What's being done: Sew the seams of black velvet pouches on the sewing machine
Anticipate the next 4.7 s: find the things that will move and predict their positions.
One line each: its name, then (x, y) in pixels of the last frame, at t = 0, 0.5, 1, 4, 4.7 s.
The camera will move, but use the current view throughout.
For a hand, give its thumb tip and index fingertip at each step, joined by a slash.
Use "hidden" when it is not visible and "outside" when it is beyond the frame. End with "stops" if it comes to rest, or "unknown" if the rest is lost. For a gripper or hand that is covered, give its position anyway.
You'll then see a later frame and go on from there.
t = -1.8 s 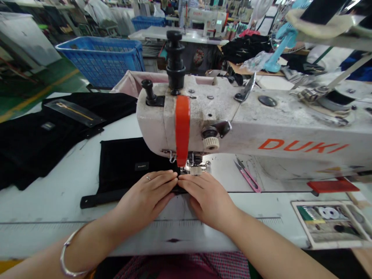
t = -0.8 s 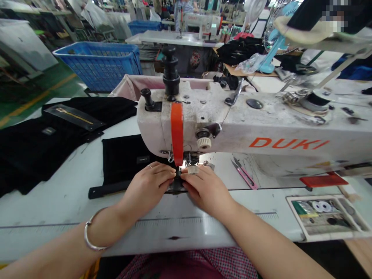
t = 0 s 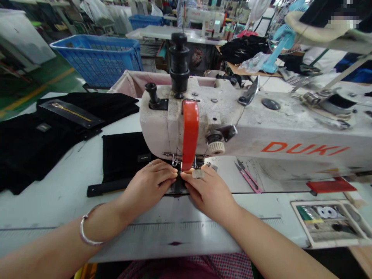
black velvet zip pouch: (133, 160) (133, 152) (133, 152) hidden hidden
pink thread snips: (249, 177) (249, 177) (249, 177) (241, 170) (151, 206)
left hand: (175, 176)/(179, 176) (174, 169)/(178, 170) (174, 167)/(177, 169) unknown
right hand: (188, 184)/(180, 178) (188, 183)/(180, 176) (188, 183)/(181, 177) (247, 177)/(243, 168) (164, 203)/(157, 196)

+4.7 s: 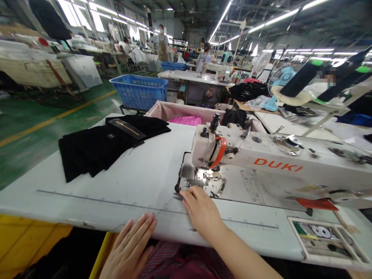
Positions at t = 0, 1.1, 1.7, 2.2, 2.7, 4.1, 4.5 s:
black velvet zip pouch: (118, 135) hidden (165, 201) (167, 211) (168, 222) (172, 224) (171, 226)
pink thread snips: (180, 197) hidden (261, 192) stops
right hand: (185, 201)/(180, 194) (239, 196)/(239, 189) (190, 219)/(186, 206) (194, 205)/(194, 201) (196, 213)/(197, 216) (193, 209)/(196, 215) (192, 213)/(198, 220)

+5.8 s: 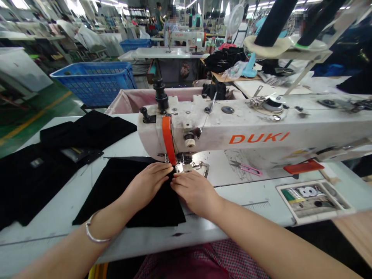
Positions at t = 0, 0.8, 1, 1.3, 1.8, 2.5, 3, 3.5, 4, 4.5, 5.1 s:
black velvet zip pouch: (131, 192) (134, 193) (134, 191) (134, 192) (134, 190) (137, 190) (137, 189) (135, 186) (138, 175) (141, 176) (138, 170)
left hand: (168, 177)/(174, 170) (171, 178)/(176, 171) (171, 176)/(176, 169) (171, 225)/(174, 186) (157, 232)/(167, 204) (157, 206)/(163, 197) (159, 216)/(174, 212) (163, 207)/(183, 196) (167, 209)/(180, 203) (168, 210)/(180, 207) (170, 204)/(179, 202)
right hand: (176, 189)/(170, 187) (180, 189)/(174, 192) (179, 189)/(174, 190) (179, 209)/(174, 206) (189, 220)/(174, 216) (185, 217)/(191, 212) (180, 230)/(180, 232) (180, 222)/(181, 227) (182, 216)/(179, 215) (185, 217)/(180, 217) (185, 209)/(178, 207)

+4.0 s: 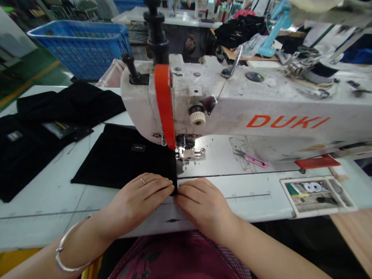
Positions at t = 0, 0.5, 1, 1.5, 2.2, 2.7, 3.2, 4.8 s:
black velvet zip pouch: (131, 158) (133, 159) (130, 153) (125, 137) (123, 128) (131, 132) (124, 215) (134, 218)
left hand: (162, 195)/(176, 190) (164, 196)/(176, 194) (165, 190)/(175, 189) (164, 163)/(173, 164) (163, 150)/(171, 152) (113, 137)/(135, 135) (147, 178)/(157, 172) unknown
right hand: (178, 203)/(175, 202) (180, 205)/(176, 204) (181, 197)/(174, 194) (180, 177)/(175, 167) (179, 169)/(175, 162) (188, 166)/(187, 166) (183, 172)/(174, 166) (162, 252)/(174, 245)

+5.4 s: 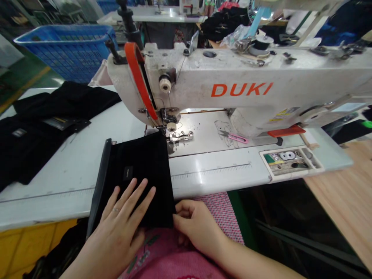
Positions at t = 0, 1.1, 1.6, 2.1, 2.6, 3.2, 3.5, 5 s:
black velvet zip pouch: (135, 182) (136, 181) (135, 182) (133, 173) (133, 157) (133, 136) (131, 130) (129, 183)
left hand: (141, 221)/(155, 191) (156, 225)/(170, 220) (157, 227)/(169, 225) (160, 211)/(166, 208) (155, 194)/(168, 190) (154, 165)/(165, 163) (154, 151)/(164, 152) (159, 162)/(166, 150)
right hand: (163, 216)/(169, 221) (163, 233)/(173, 233) (178, 227)/(175, 228) (168, 212)/(167, 215) (168, 194)/(162, 192) (171, 169)/(164, 164) (171, 157)/(166, 152) (180, 140)/(177, 142)

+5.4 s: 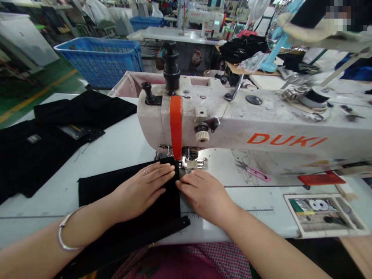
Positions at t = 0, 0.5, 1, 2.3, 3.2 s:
black velvet zip pouch: (131, 211) (130, 208) (130, 195) (136, 157) (135, 149)
left hand: (163, 188)/(177, 174) (170, 237)/(181, 208) (170, 217)/(179, 197) (169, 180)/(174, 176) (173, 164)/(175, 164)
right hand: (184, 191)/(176, 189) (184, 229)/(192, 241) (185, 202)/(176, 195) (183, 180)/(181, 177) (188, 172)/(180, 173)

